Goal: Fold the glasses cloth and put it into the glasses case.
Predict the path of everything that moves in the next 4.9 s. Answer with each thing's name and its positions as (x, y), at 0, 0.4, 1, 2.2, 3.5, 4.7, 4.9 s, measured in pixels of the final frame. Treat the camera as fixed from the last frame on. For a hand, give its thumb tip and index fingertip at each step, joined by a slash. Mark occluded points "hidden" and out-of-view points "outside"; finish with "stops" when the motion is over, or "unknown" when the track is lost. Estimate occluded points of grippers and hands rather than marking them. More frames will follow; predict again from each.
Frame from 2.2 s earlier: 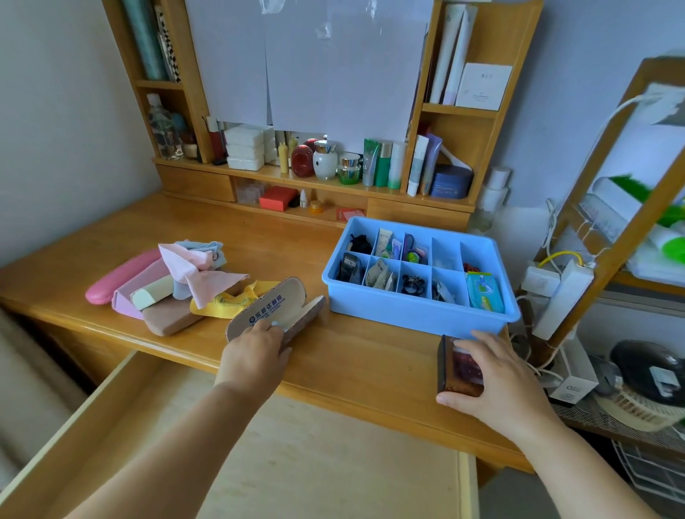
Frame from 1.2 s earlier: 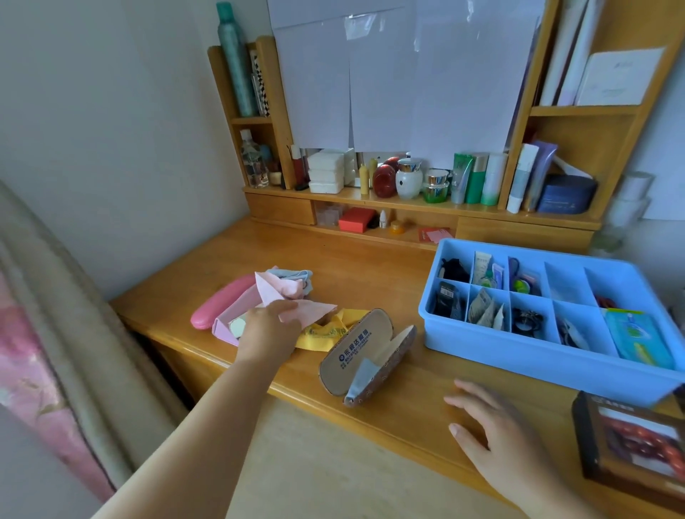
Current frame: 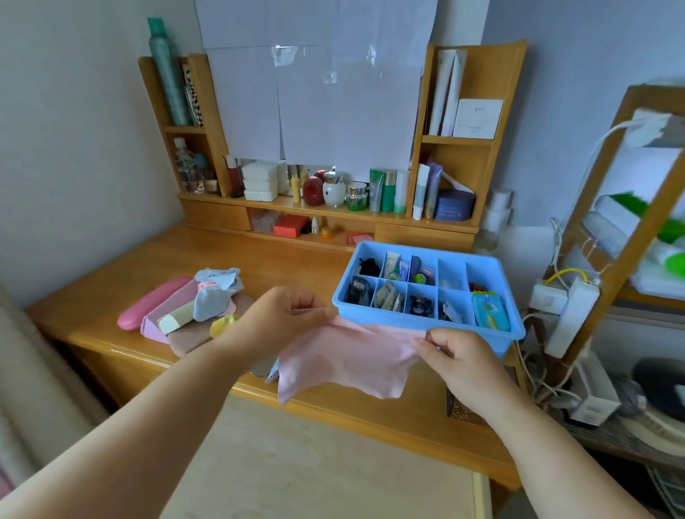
pale pink glasses cloth: (348, 358) (351, 365) (367, 327) (368, 372) (373, 383) (332, 361) (332, 361)
left hand: (334, 309)/(332, 322) (335, 321)/(328, 339) (313, 318)/(330, 315) (334, 379)/(339, 380) (357, 362)/(355, 346) (231, 295)/(239, 281) (238, 301)/(237, 274)
right hand: (409, 340)/(423, 368) (402, 364)/(397, 347) (422, 320)/(415, 325) (418, 391)/(412, 396) (383, 364)/(373, 370) (350, 400)/(342, 380) (352, 398)/(342, 373)

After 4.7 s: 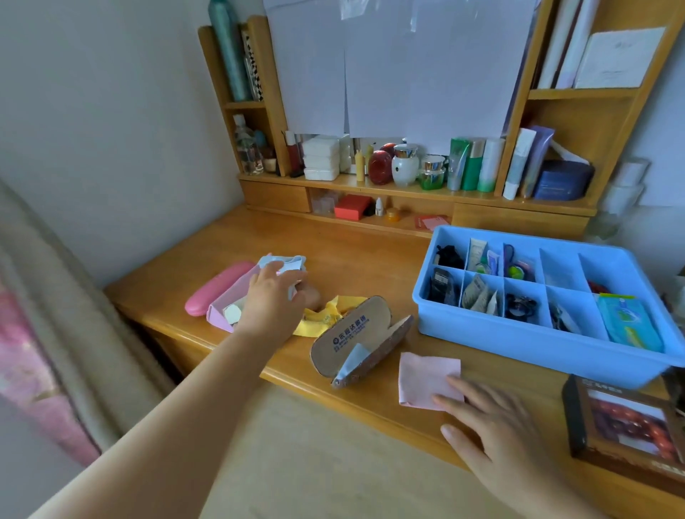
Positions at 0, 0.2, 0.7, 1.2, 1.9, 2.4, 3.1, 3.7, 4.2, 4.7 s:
light blue cloth with red print: (283, 264) (282, 263) (373, 282) (459, 412) (455, 437) (478, 407) (468, 407) (462, 400) (477, 406) (495, 406)
left hand: (298, 287)/(305, 270) (304, 292)/(302, 262) (360, 247)/(365, 237) (460, 350)/(464, 349) (472, 364)/(476, 372) (446, 355)/(439, 362) (426, 379)/(423, 392) (419, 365)/(418, 371) (433, 360)/(429, 344) (483, 390)/(483, 377)
right hand: (442, 423)/(426, 393) (445, 422)/(427, 386) (451, 370)/(448, 347) (480, 373)/(470, 370) (497, 412)/(474, 381) (521, 380)/(523, 388) (511, 396)/(520, 418) (498, 392)/(501, 394) (503, 400)/(506, 378) (491, 391)/(508, 372)

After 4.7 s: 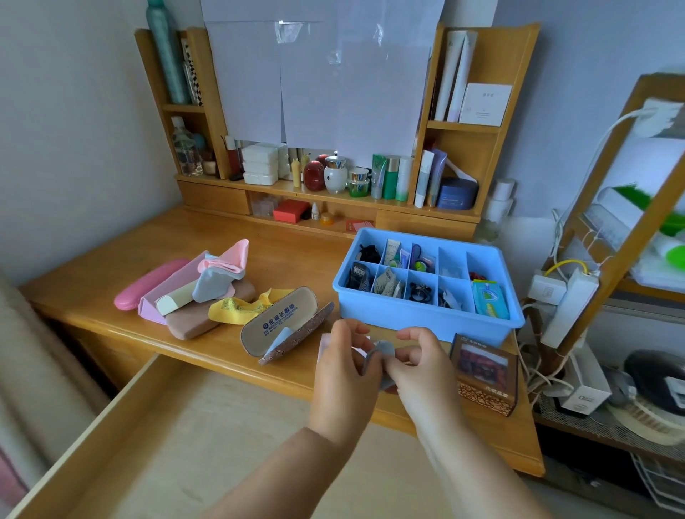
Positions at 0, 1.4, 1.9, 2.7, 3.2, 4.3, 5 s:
open brown glasses case: (285, 324) (299, 316) (297, 318) (290, 313) stops
light blue cloth with red print: (380, 358) (288, 334) (286, 330) (282, 325) stops
bright pink glasses cloth: (228, 258) (228, 258) (228, 258) (228, 258) (245, 224) (363, 341) (367, 371)
light blue cloth with dark lettering: (213, 284) (213, 284) (213, 284) (213, 284) (252, 271) (252, 294) (252, 294)
left hand: (374, 349)/(370, 335) (279, 333)/(295, 328) (294, 329)/(289, 331) (257, 275)/(258, 281) (243, 234)/(247, 227) (331, 290)/(324, 298) (321, 362)/(321, 373)
right hand: (381, 350)/(392, 334) (391, 361)/(389, 351) (390, 362)/(388, 354) (389, 366)/(386, 360) (387, 363)/(386, 356) (414, 308)/(409, 310) (407, 360)/(404, 371)

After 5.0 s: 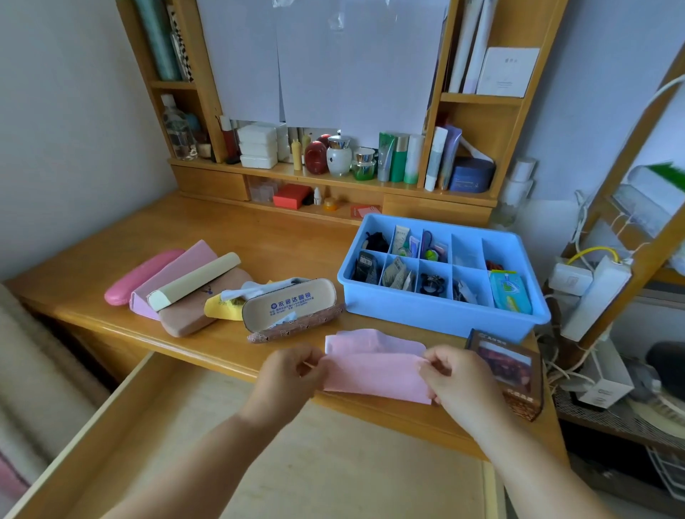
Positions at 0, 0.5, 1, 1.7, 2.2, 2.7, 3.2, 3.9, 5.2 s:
bright pink glasses cloth: (377, 372) (378, 356) (376, 355) (371, 347) (384, 358) (377, 420) (360, 345) (352, 355) (352, 355)
light blue cloth with dark lettering: (252, 290) (252, 290) (252, 290) (252, 290) (252, 290) (252, 290) (252, 290) (252, 290) (388, 455)
left hand: (326, 363)/(326, 374) (343, 334)/(347, 308) (340, 363)/(351, 355) (326, 309)/(327, 327) (376, 359)/(409, 349) (374, 385)/(366, 396) (332, 337)/(343, 329) (230, 293)/(236, 285) (377, 335)/(399, 369)
right hand: (420, 360)/(418, 372) (412, 348)/(410, 325) (426, 374)/(395, 361) (418, 325)/(419, 336) (383, 338)/(385, 345) (372, 403)/(371, 397) (381, 325)/(381, 320) (391, 375)/(386, 370) (379, 385)/(375, 364)

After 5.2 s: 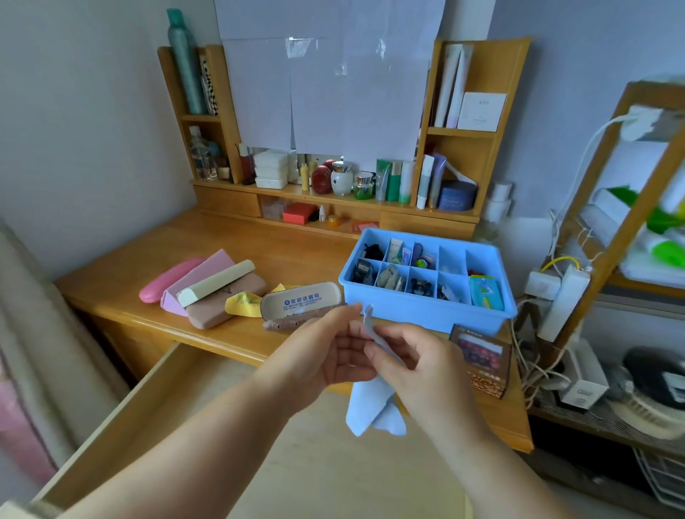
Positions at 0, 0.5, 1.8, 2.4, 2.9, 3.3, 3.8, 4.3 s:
light blue cloth with dark lettering: (372, 396) (349, 394) (326, 487) (326, 485) (333, 501) (348, 467) (357, 468) (368, 465)
left hand: (367, 312)/(384, 340) (373, 415)/(344, 404) (277, 499)/(290, 503) (288, 464)/(288, 466) (285, 473)/(288, 471) (351, 504)/(370, 469) (338, 470)/(327, 436) (340, 501)/(350, 469)
right hand: (367, 348)/(364, 333) (352, 388)/(340, 398) (366, 506)/(365, 515) (361, 473)/(362, 475) (366, 490)/(357, 481) (357, 483)/(348, 465) (365, 458)/(352, 441) (382, 442)/(368, 443)

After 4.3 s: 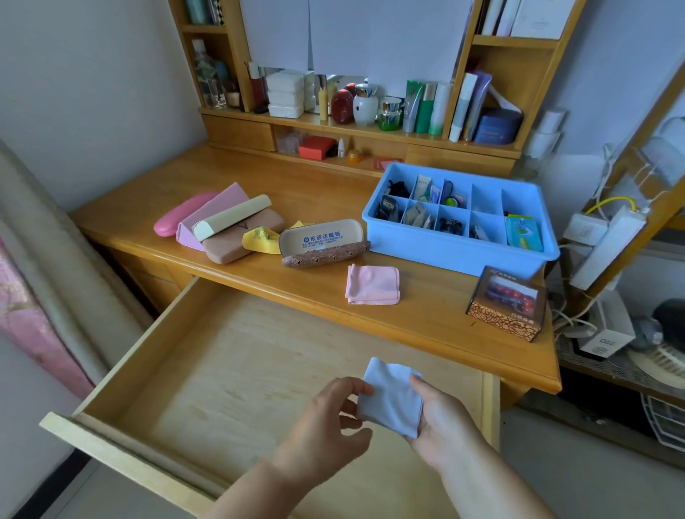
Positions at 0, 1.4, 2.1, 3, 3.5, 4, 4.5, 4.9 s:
light blue cloth with dark lettering: (391, 397) (381, 377) (372, 282) stops
yellow glasses cloth: (263, 240) (263, 240) (263, 240) (277, 246) (325, 379) (345, 392) (344, 429) (346, 424)
left hand: (364, 428)/(375, 399) (365, 382)/(376, 353) (318, 242)/(325, 239) (281, 194)/(261, 221) (350, 349)/(338, 337) (314, 352)/(311, 369) (306, 451)/(304, 457) (314, 400)/(313, 398)
right hand: (404, 377)/(390, 378) (393, 364)/(408, 341) (393, 292)/(392, 288) (362, 277)/(365, 264) (358, 334)/(353, 332) (370, 356)/(376, 357) (370, 472)/(378, 476) (375, 410)/(380, 410)

